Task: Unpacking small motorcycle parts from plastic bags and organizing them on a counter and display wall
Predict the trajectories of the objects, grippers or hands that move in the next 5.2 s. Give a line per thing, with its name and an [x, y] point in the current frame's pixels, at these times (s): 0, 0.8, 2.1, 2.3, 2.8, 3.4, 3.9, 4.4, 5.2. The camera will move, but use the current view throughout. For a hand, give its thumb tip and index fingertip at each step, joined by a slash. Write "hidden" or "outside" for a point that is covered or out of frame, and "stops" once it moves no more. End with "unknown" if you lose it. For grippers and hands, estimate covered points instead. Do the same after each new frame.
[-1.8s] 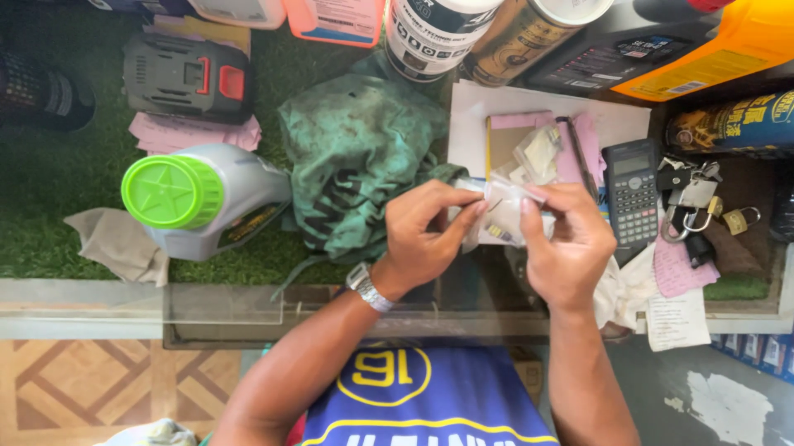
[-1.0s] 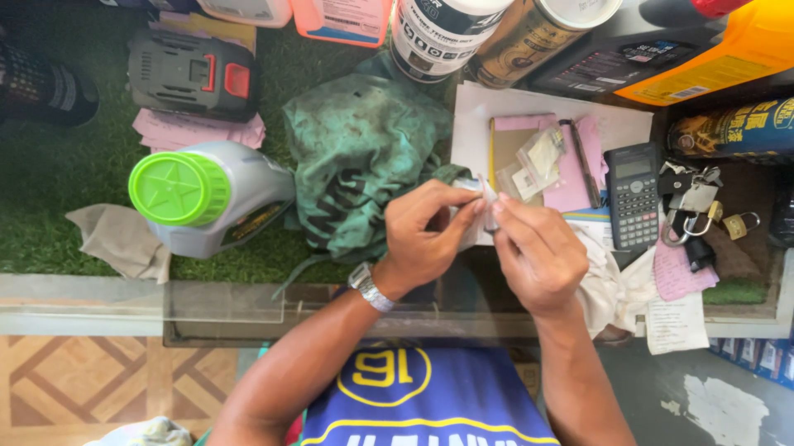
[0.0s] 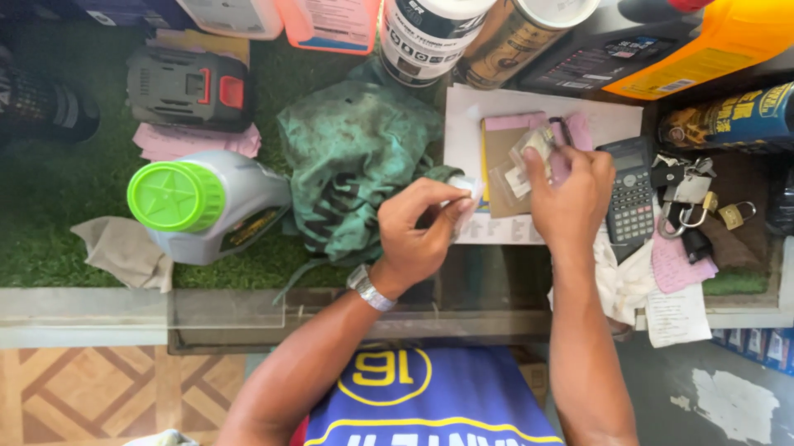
bunch of small clear plastic parts bags: [464, 198] [472, 206] [475, 215] [476, 212] [478, 210] [478, 216] [484, 221] [480, 226] [464, 212]
small clear bag with pale part: [535, 149] [514, 202] hidden hidden hidden hidden hidden hidden hidden
left hand: [470, 196]/[471, 196] [475, 200]/[474, 194] [478, 209]/[478, 203] [480, 210]/[480, 204] [478, 206]/[476, 200] [476, 207]/[476, 199] [479, 213]/[478, 209] [481, 220]/[478, 216] [460, 204]/[458, 200]
right hand: [532, 155]/[567, 152] [510, 206]/[530, 191] [483, 215]/[475, 217] [484, 218]/[478, 220] [477, 235]/[488, 216] [467, 245]/[489, 215] [483, 254]/[506, 219] [499, 240]/[491, 225] [516, 194]/[520, 168]

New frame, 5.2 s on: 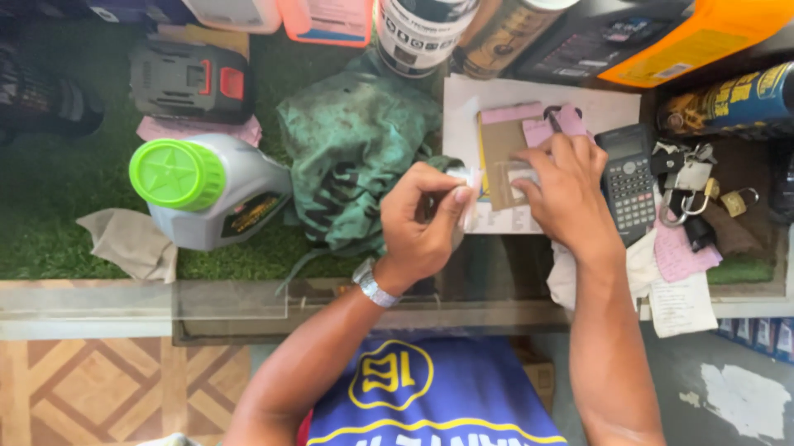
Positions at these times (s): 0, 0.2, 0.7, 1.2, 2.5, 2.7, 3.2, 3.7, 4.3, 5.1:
bunch of small clear plastic parts bags: [466, 192] [470, 188] [478, 206] [460, 237] [259, 269] [219, 314] [149, 378] [65, 401] outside [25, 262]
small clear bag with white label: [519, 181] [524, 174] [504, 213] hidden hidden hidden hidden hidden hidden hidden
left hand: [463, 184]/[460, 180] [469, 187]/[465, 183] [480, 192]/[475, 186] [450, 233]/[447, 229] [240, 324]/[225, 318] [226, 357]/[203, 353] [152, 416]/[104, 421] outside/[30, 403] [128, 339]/[107, 339] [116, 164]/[100, 168]
right hand: [518, 181]/[521, 155] [520, 176]/[534, 175] [503, 201]/[512, 189] [473, 220]/[473, 210] [323, 275]/[331, 286] [279, 348]/[277, 321] [190, 388]/[203, 359] [119, 386]/[103, 382] [26, 371]/outside [23, 238]/[31, 215]

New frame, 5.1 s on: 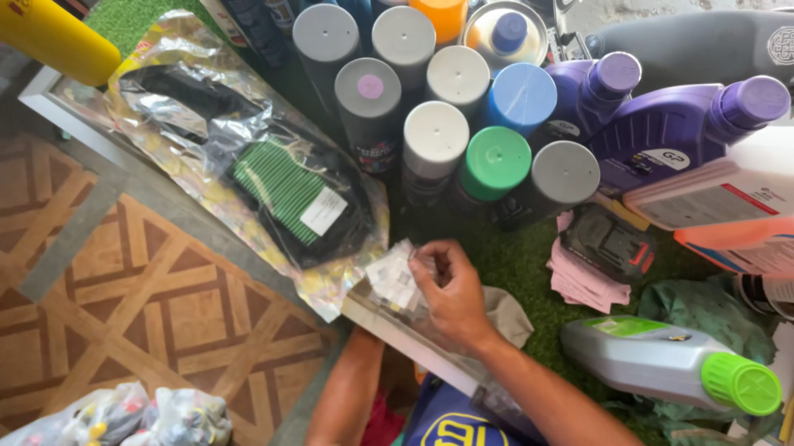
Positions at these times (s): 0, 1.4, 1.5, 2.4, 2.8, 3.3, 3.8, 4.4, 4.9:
bunch of small clear plastic parts bags: [396, 275] [403, 280] [408, 279] [549, 430] outside outside outside outside outside
left hand: [475, 249]/[459, 242] [409, 319]/[402, 293] [394, 334]/[390, 315] [546, 431]/[535, 418] outside outside outside outside outside
right hand: [413, 264]/[423, 251] [419, 275]/[428, 262] [424, 276]/[431, 266] [585, 432]/[585, 414] outside outside outside outside outside

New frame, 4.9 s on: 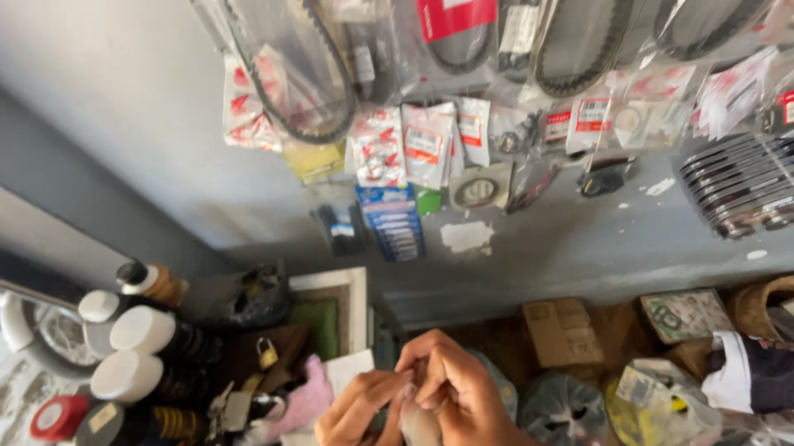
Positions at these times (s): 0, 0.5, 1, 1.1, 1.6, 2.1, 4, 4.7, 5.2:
bunch of small clear plastic parts bags: [419, 415] [481, 302] [598, 49] [587, 36] outside outside [477, 108] stops
left hand: [409, 379]/[415, 375] [468, 270]/[467, 260] [508, 145]/[475, 124] [506, 138]/[474, 134] [468, 119]/[466, 127] [471, 117]/[473, 116] [433, 359]/[429, 363] [573, 210]/[579, 201] [584, 113]/[597, 95]
right hand: [415, 372]/[432, 402] [506, 260]/[493, 276] [624, 23]/[614, 20] [607, 11]/[599, 11] outside outside [479, 422]/[476, 414] [579, 231]/[586, 217] [632, 108]/[641, 79]

